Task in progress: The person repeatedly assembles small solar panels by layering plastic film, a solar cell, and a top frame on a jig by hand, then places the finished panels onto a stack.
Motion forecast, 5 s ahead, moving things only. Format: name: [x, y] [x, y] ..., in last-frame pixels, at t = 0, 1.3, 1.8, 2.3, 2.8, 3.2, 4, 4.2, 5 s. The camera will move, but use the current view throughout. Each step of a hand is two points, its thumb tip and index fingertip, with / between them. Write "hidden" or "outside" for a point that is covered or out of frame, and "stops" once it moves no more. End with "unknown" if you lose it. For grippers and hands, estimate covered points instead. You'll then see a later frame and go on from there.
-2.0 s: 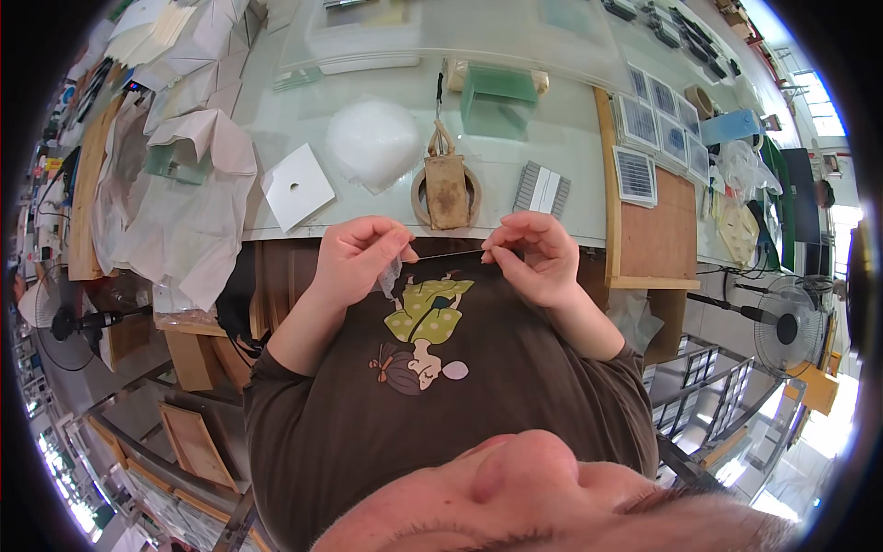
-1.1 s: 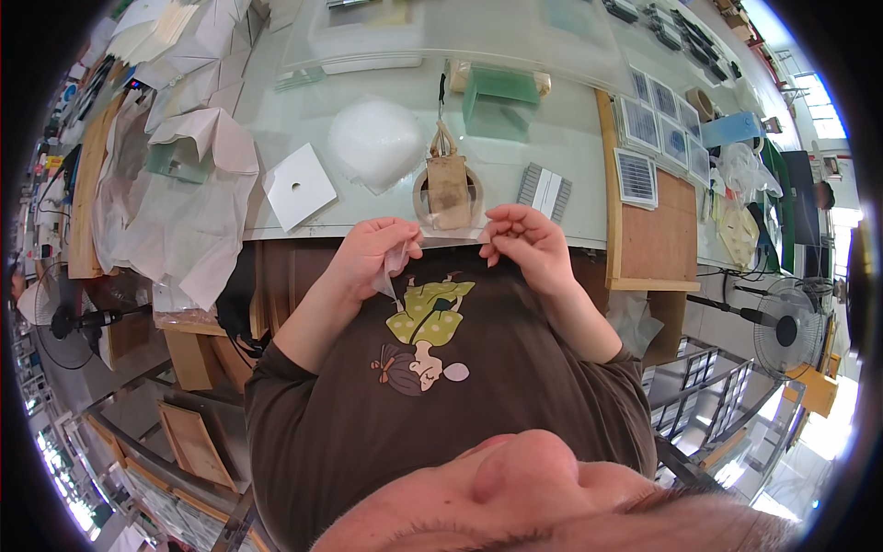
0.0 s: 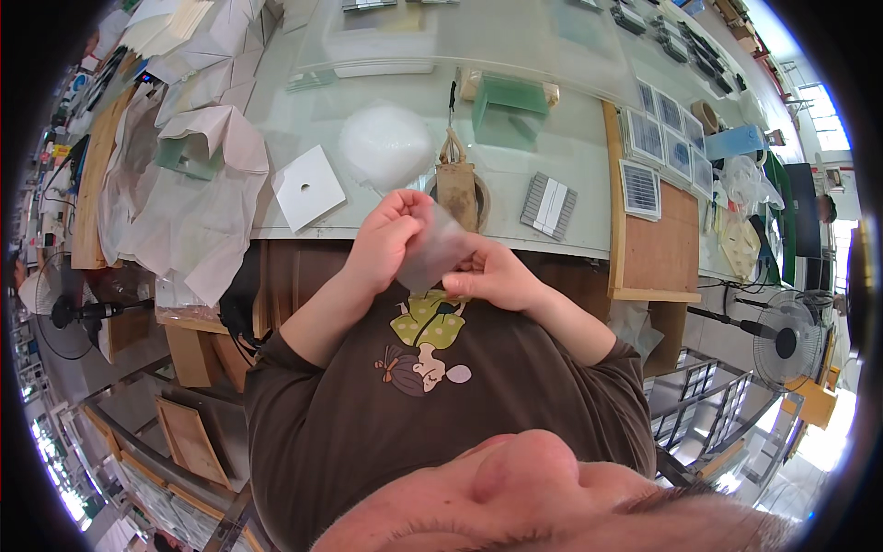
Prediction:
clear glass pane: [448, 254] [454, 206] [453, 206] [454, 205] [454, 205] [454, 205] hidden hidden hidden
translucent plastic film: [433, 248] [454, 205] [453, 205] [452, 207] [455, 205] [455, 205] hidden hidden hidden
striped solar cell panel: [549, 206] [549, 206] [549, 206] [549, 206] [551, 206] [506, 196] [457, 203] stops
left hand: [417, 211]/[426, 205] [433, 202]/[414, 183] [433, 202]/[414, 183] [426, 206]/[410, 187] [422, 243]/[425, 234] stops
right hand: [450, 271]/[439, 239] [477, 212]/[493, 187] [476, 212]/[491, 187] [494, 213]/[512, 186] [557, 207]/[574, 187] [522, 187]/[524, 173] [464, 187]/[465, 176] [465, 188]/[467, 175] [498, 183]/[489, 175]

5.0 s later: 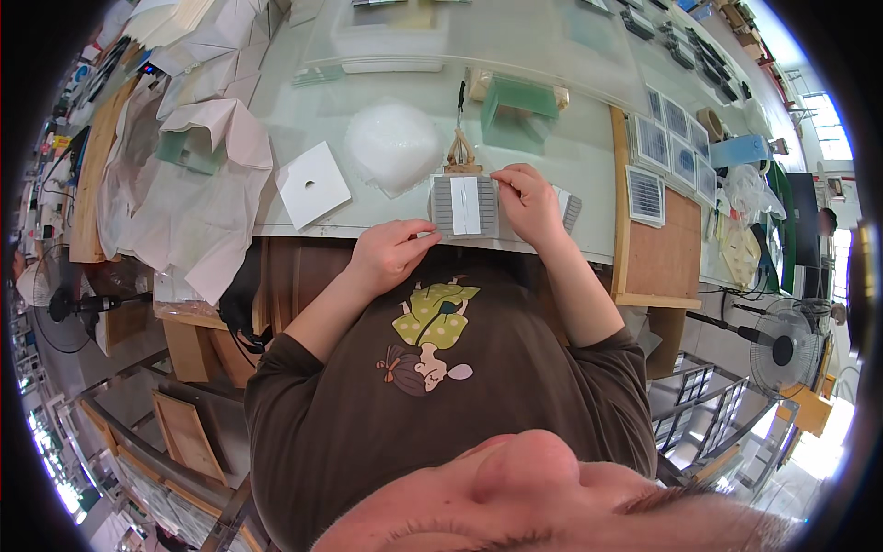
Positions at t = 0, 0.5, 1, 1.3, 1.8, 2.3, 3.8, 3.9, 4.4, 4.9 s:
white backing sheet with hole: [313, 185] [313, 185] [310, 183] [275, 158] [458, 196] [462, 204] hidden hidden hidden hidden
left hand: [424, 244]/[436, 238] [422, 247]/[429, 238] [300, 215]/[292, 200] [285, 192]/[279, 180] [433, 196]/[423, 207] [444, 215]/[425, 224] [415, 197]/[409, 199] [421, 221]/[423, 226] [428, 238]/[434, 244] [427, 237]/[429, 245]
right hand: [506, 185]/[497, 177] [509, 183]/[503, 175] [517, 185]/[513, 177] [510, 192]/[504, 187] [484, 215]/[488, 196] [487, 224]/[497, 197] [506, 218]/[506, 199] [505, 217]/[504, 198] [513, 217]/[504, 201] [496, 227]/[501, 205]

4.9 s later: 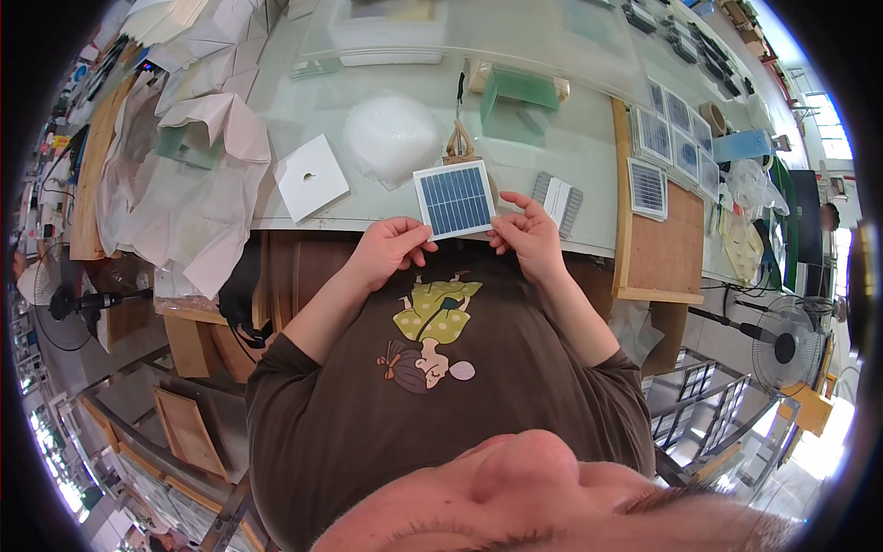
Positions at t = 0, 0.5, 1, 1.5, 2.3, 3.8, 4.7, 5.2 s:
striped solar cell panel: [455, 200] [458, 201] [458, 205] [460, 209] [459, 219] [652, 190] stops
left hand: [427, 229]/[429, 238] [429, 227]/[429, 239] [428, 225]/[428, 237] [428, 233]/[429, 237] [427, 236]/[426, 240] [421, 234]/[421, 238] [389, 165]/[387, 158] [385, 153]/[380, 151]
right hand: [496, 219]/[501, 197] [498, 220]/[503, 207] [504, 216]/[495, 218] [509, 225]/[500, 224] [505, 206]/[506, 196] [673, 199]/[668, 199] [559, 86]/[559, 81] [552, 97]/[549, 92]

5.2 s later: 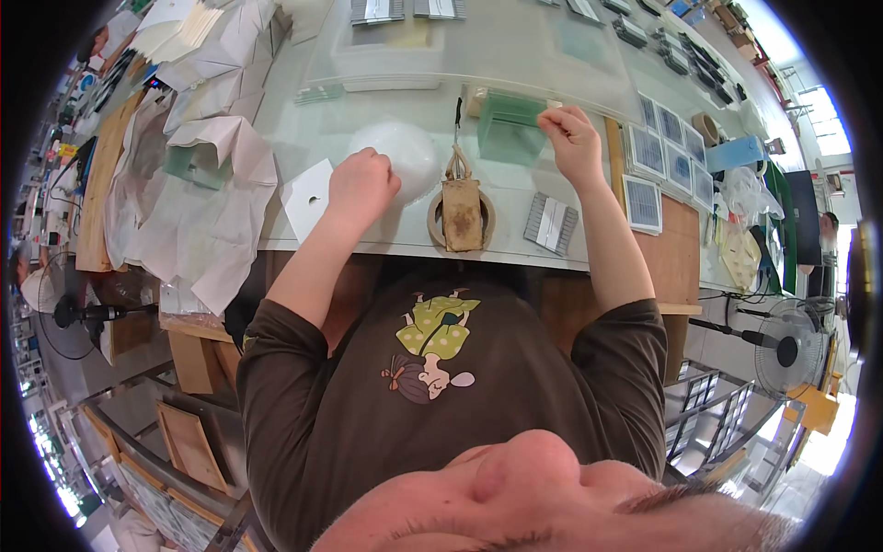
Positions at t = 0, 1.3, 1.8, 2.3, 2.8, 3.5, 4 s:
clear glass pane: [516, 110] [460, 245] [463, 217] stops
translucent plastic film: [395, 160] [453, 253] [463, 215] stops
left hand: [387, 177]/[383, 175] [425, 228]/[449, 245] [448, 201]/[434, 183] [450, 203]/[432, 183] [442, 218]/[429, 192] [431, 256]/[438, 246] [431, 256]/[433, 248]
right hand: [546, 120]/[544, 115] [476, 242]/[477, 214] [489, 223]/[503, 215] [487, 227]/[502, 217] [529, 220]/[546, 198] [549, 235]/[567, 206] [566, 206]/[573, 195]

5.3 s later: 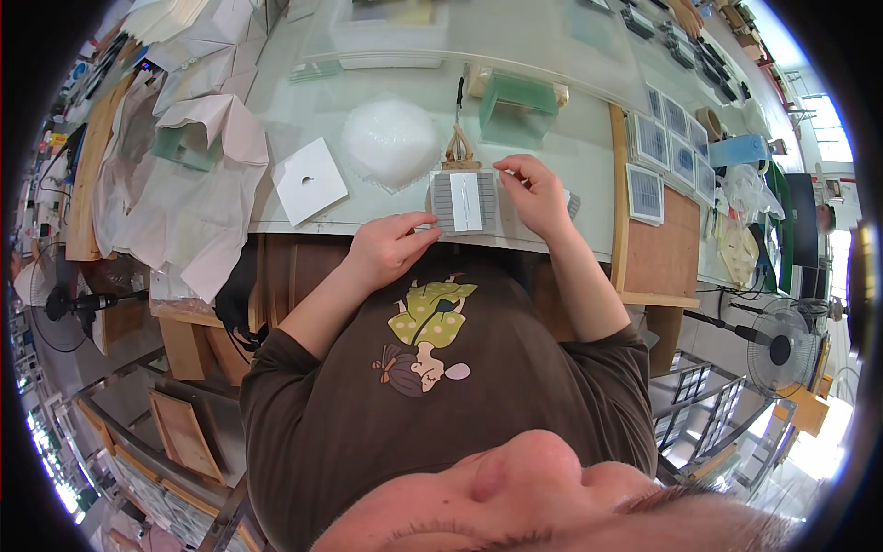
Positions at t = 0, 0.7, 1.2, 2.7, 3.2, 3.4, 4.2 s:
white backing sheet with hole: [309, 181] [309, 181] [309, 181] [436, 179] [463, 194] [462, 190] [463, 203]
left hand: [429, 240]/[436, 232] [428, 239]/[438, 232] [428, 239]/[438, 232] [412, 215]/[413, 202] [444, 202]/[428, 214] [442, 198]/[427, 211] [447, 217]/[425, 228]
right hand: [506, 175]/[499, 166] [507, 181]/[496, 171] [502, 184]/[495, 174] [484, 206]/[471, 193] [486, 210]/[496, 184] [488, 208]/[496, 181] [490, 215]/[496, 189]

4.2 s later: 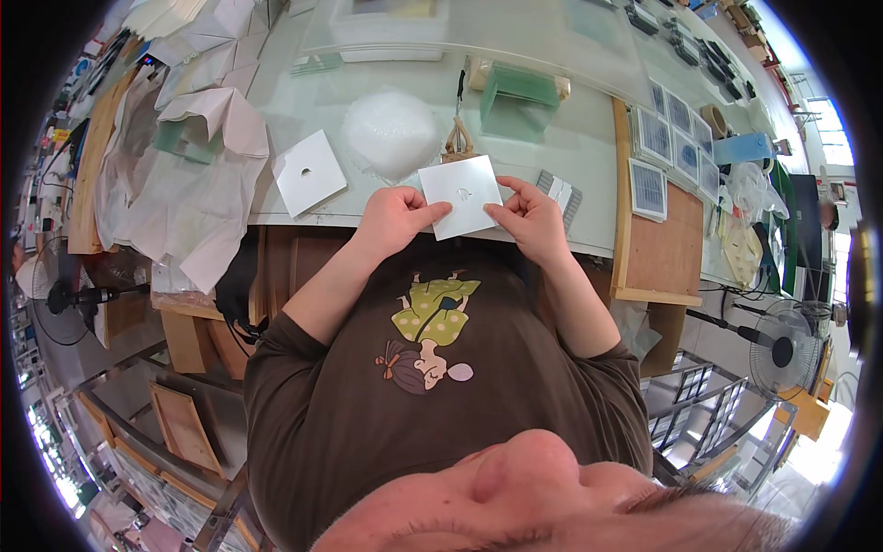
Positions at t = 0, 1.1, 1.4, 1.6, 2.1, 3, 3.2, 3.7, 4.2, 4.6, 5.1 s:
striped solar cell panel: hidden [456, 195] [457, 196] [457, 196] [459, 214] [459, 226] stops
left hand: [446, 210]/[424, 221] [436, 171]/[416, 159] [415, 191]/[411, 200] [427, 217]/[430, 226] [425, 228]/[424, 235] [425, 238]/[421, 244] [424, 238]/[421, 244] [425, 240]/[423, 247] stops
right hand: [490, 208]/[497, 183] [484, 213]/[498, 185] [501, 208]/[503, 190] [498, 210]/[499, 190] [507, 205]/[506, 189] [500, 207]/[494, 197] [500, 207]/[494, 197] [502, 203]/[498, 191] [501, 204]/[499, 193] [501, 204]/[500, 192] [492, 221]/[492, 228]

